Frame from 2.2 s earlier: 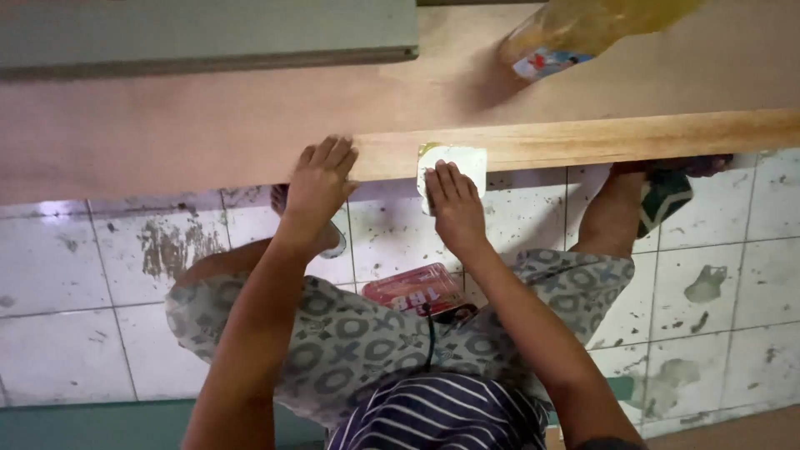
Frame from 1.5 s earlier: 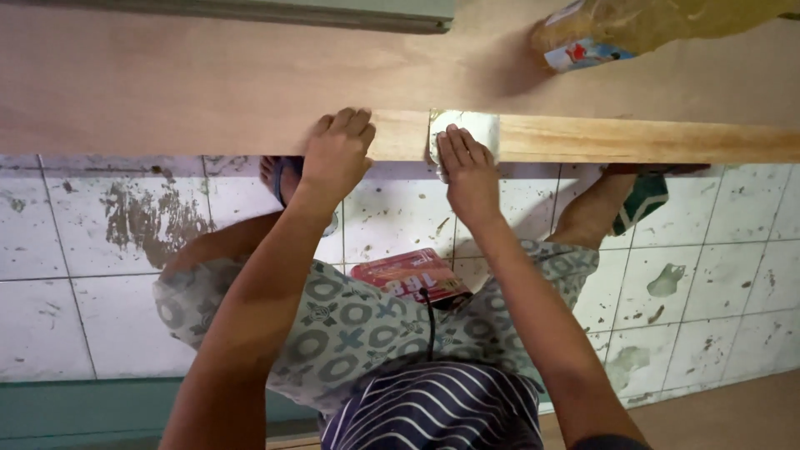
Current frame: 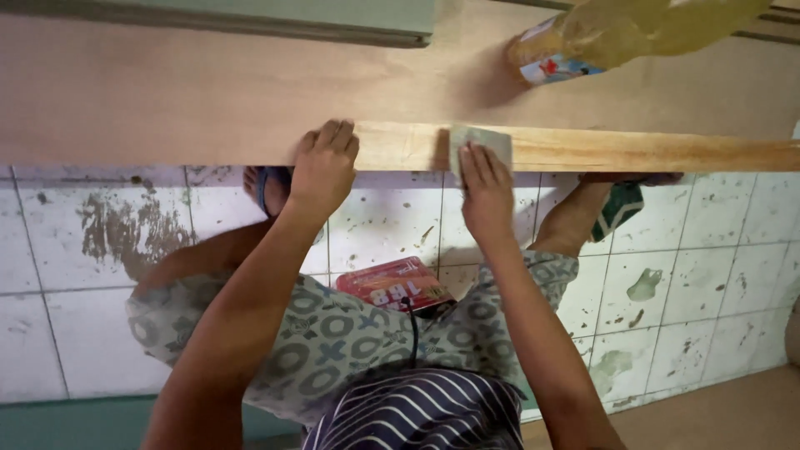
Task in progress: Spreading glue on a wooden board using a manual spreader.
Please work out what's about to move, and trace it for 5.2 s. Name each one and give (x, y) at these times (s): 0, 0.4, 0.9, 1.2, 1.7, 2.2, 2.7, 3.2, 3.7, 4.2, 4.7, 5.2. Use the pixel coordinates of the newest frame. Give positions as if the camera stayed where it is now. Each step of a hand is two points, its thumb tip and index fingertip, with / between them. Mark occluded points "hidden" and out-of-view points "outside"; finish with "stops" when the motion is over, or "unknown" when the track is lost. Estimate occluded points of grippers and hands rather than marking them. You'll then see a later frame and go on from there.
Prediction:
metal glue spreader: (481, 150) (513, 150) (447, 139) (363, 128) (441, 161) (432, 149) (391, 155) (386, 156) (382, 152) (377, 175) (413, 156) (411, 148)
light wooden veneer strip: (588, 150) (572, 147) (516, 142) (497, 147) (499, 155) (521, 151) stops
left hand: (345, 162)/(352, 141) (348, 163)/(350, 143) (327, 169)/(330, 164) (237, 142)/(248, 149) (290, 148)/(305, 143) (314, 148)/(340, 139) (316, 145)/(343, 140) (315, 147)/(328, 149) (329, 153)/(334, 156) (331, 141)/(337, 155) (330, 143)/(336, 161) (325, 142)/(333, 160)
right hand: (469, 178)/(462, 149) (516, 167)/(523, 143) (438, 152)/(446, 144) (349, 144)/(357, 146) (449, 191)/(435, 149) (428, 187)/(418, 150) (381, 187)/(372, 158) (386, 186)/(373, 155) (379, 184)/(365, 152) (370, 203)/(359, 177) (408, 184)/(393, 156) (413, 184)/(403, 147)

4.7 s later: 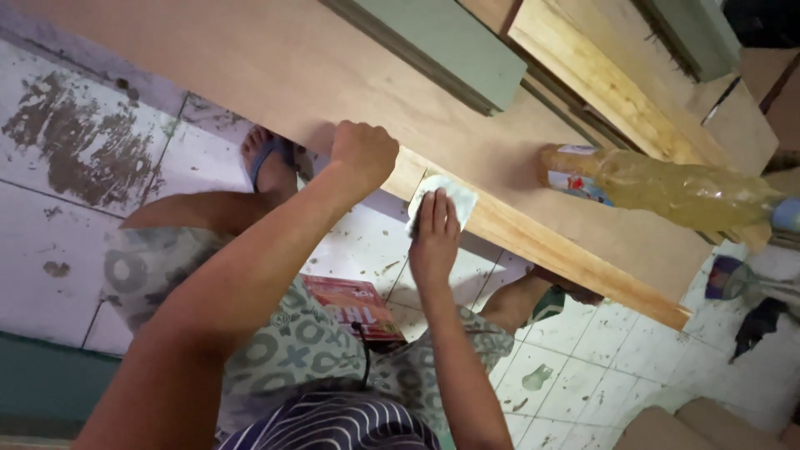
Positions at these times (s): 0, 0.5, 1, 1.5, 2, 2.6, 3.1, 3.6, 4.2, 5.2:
metal glue spreader: (444, 201) (439, 191) (447, 229) (506, 232) (439, 193) (439, 200) (428, 197) (411, 181) (454, 199) (387, 203)
light wooden veneer strip: (534, 241) (532, 240) (530, 242) (534, 241) (526, 241) (544, 248) (550, 248) (535, 245) (530, 243) (527, 241)
left hand: (377, 154)/(372, 171) (374, 152)/(371, 170) (373, 152)/(370, 168) (372, 153)/(368, 172) (367, 153)/(365, 166) (342, 93)/(361, 81) (373, 160)/(385, 158) (374, 155)/(378, 158) (371, 148)/(369, 158) (369, 153)/(369, 162)
right hand: (426, 222)/(428, 193) (426, 223)/(432, 187) (454, 276)/(451, 233) (504, 252)/(517, 228) (431, 200)/(435, 197) (449, 207)/(446, 203) (414, 219)/(412, 192) (391, 208)/(397, 171) (444, 227)/(446, 197) (381, 221)/(379, 194)

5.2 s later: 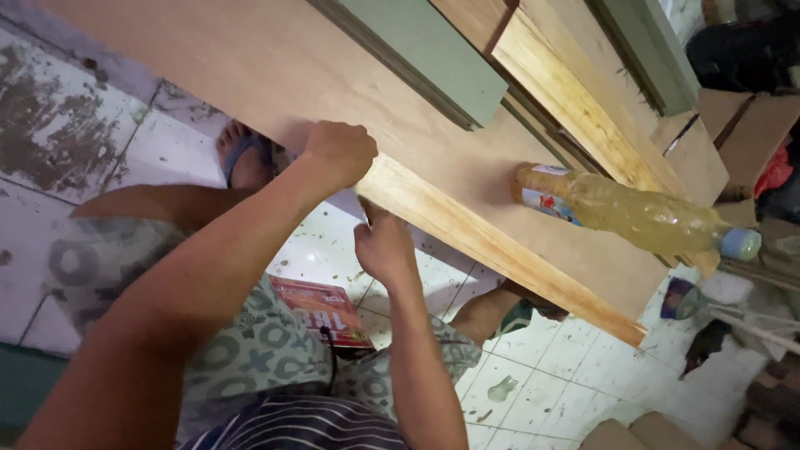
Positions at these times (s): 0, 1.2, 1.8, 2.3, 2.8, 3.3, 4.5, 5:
metal glue spreader: (366, 210) (516, 259) (507, 274) (515, 258) (441, 280) (556, 293) (449, 241) (459, 215)
light wooden veneer strip: (502, 254) (549, 265) (541, 260) (534, 251) (556, 262) (559, 270) (542, 268) (535, 269)
left hand: (351, 159)/(350, 169) (354, 176)/(356, 159) (366, 168)/(363, 163) (371, 159)/(349, 166) (355, 182)/(364, 167) (337, 171)/(339, 166) (355, 160)/(359, 151) (353, 239)/(347, 221)
right hand: (360, 228)/(359, 201) (515, 283)/(510, 263) (497, 296)/(514, 263) (506, 269)/(511, 254) (446, 309)/(443, 273) (535, 298)/(558, 289) (448, 253)/(442, 249) (431, 226)/(445, 232)

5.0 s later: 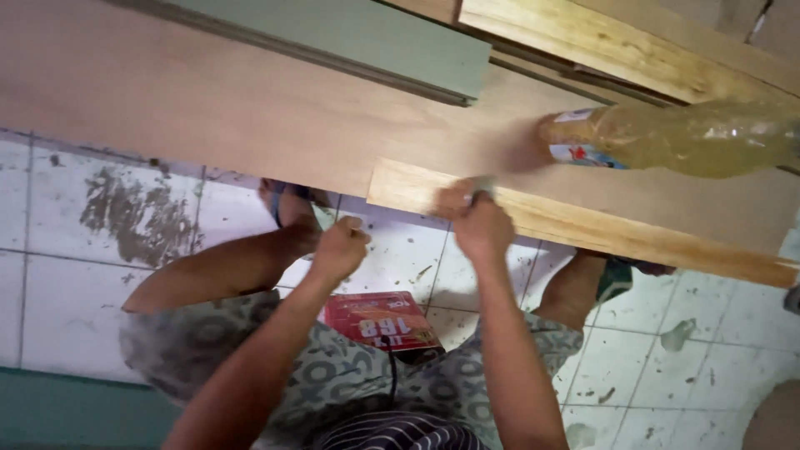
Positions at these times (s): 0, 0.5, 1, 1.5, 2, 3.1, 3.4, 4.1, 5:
metal glue spreader: (479, 191) (404, 191) (447, 287) (549, 360) outside (753, 356) (765, 356) (751, 362) (513, 211)
light wooden veneer strip: (578, 228) (582, 228) (597, 236) (635, 281) outside outside outside (747, 22) (747, 22)
long grey-green board: (319, 37) (319, 37) (319, 37) (319, 37) (319, 37) (319, 37) (319, 37) (319, 37) outside
left hand: (374, 242)/(370, 226) (360, 209)/(368, 204) (360, 194)/(365, 198) (412, 292)/(402, 270) (366, 322)/(372, 295) outside outside outside (333, 76)/outside
right hand: (450, 210)/(471, 212) (397, 220)/(390, 188) (455, 315)/(449, 281) (586, 344)/(558, 305) outside outside/(796, 273) outside/(795, 272) (787, 328)/(775, 282) (508, 167)/(490, 165)

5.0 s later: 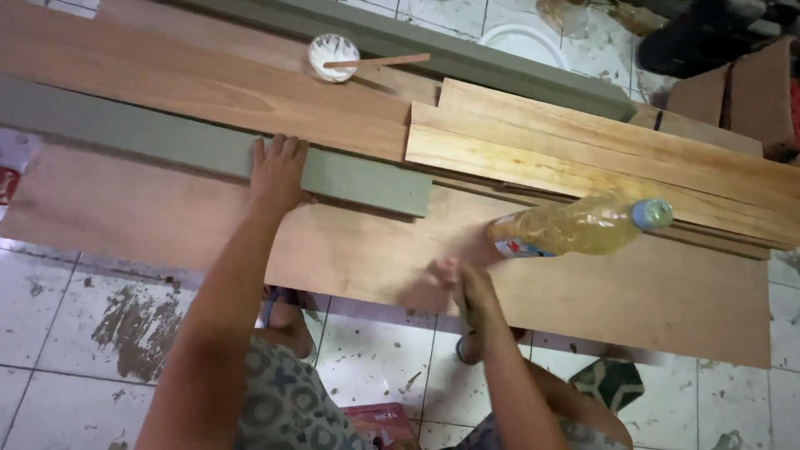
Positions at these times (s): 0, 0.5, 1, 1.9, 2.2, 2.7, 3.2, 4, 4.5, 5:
metal glue spreader: (462, 297) (470, 345) (596, 372) (517, 384) (512, 384) (508, 376) (531, 363) (465, 354) stops
long grey-green board: (175, 140) (169, 214) (309, 292) (301, 275) (307, 275) (369, 284) (419, 300) (356, 289) (349, 288) (361, 287)
long grey-green board: hidden (230, 166) (230, 166) (200, 151) (215, 179) (376, 242) (415, 255) (354, 248) stops
left hand: (315, 202)/(304, 142) (341, 285)/(348, 217) (382, 327)/(380, 268) (309, 201)/(303, 145) (323, 238)/(331, 186) (450, 290)/(460, 250) (505, 273)/(501, 262) (381, 321)/(419, 256) stops
right hand: (450, 260)/(439, 260) (463, 308)/(469, 308) (555, 348)/(532, 343) (528, 332)/(538, 316) (514, 333)/(536, 314) (538, 341)/(544, 345) (566, 337)/(552, 352) (488, 321)/(483, 337) stops

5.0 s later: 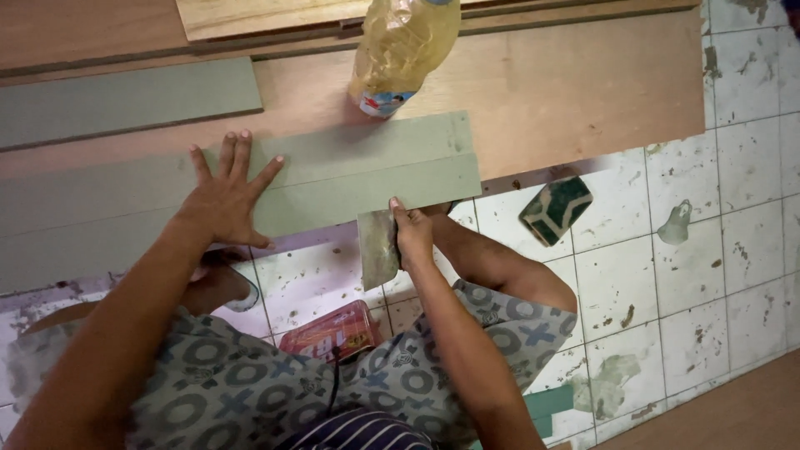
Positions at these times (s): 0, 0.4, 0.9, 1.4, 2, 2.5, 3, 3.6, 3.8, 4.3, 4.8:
metal glue spreader: (378, 247) (382, 255) (464, 199) (460, 186) (460, 198) (505, 209) (546, 214) (515, 202) (511, 195) (521, 196) (519, 196)
long grey-green board: (181, 233) (182, 236) (143, 242) (152, 241) (132, 240) (158, 236) (276, 243) stops
long grey-green board: (175, 183) (174, 184) (83, 210) (84, 214) (65, 212) (257, 194) stops
plastic bottle of yellow glue: (405, 50) (405, 50) (405, 50) (405, 50) (405, 50) (405, 50) (405, 50) outside (121, 73) outside (16, 241)
left hand: (270, 248)/(282, 161) (267, 249)/(280, 161) (270, 254)/(276, 162) (277, 252)/(281, 163) (271, 256)/(277, 165) (329, 268)/(346, 207) (439, 135)/(341, 51) (251, 45)/outside (217, 170)/(154, 137) (136, 280)/(164, 199) (157, 260)/(186, 189)
right hand: (393, 200)/(396, 219) (391, 209)/(396, 224) (470, 155)/(479, 151) (466, 152)/(481, 162) (463, 155)/(480, 161) (551, 168)/(551, 172) (579, 219)/(566, 209) (561, 211)/(540, 195) (563, 209)/(538, 200) (563, 207)/(551, 193) (553, 204)/(545, 195)

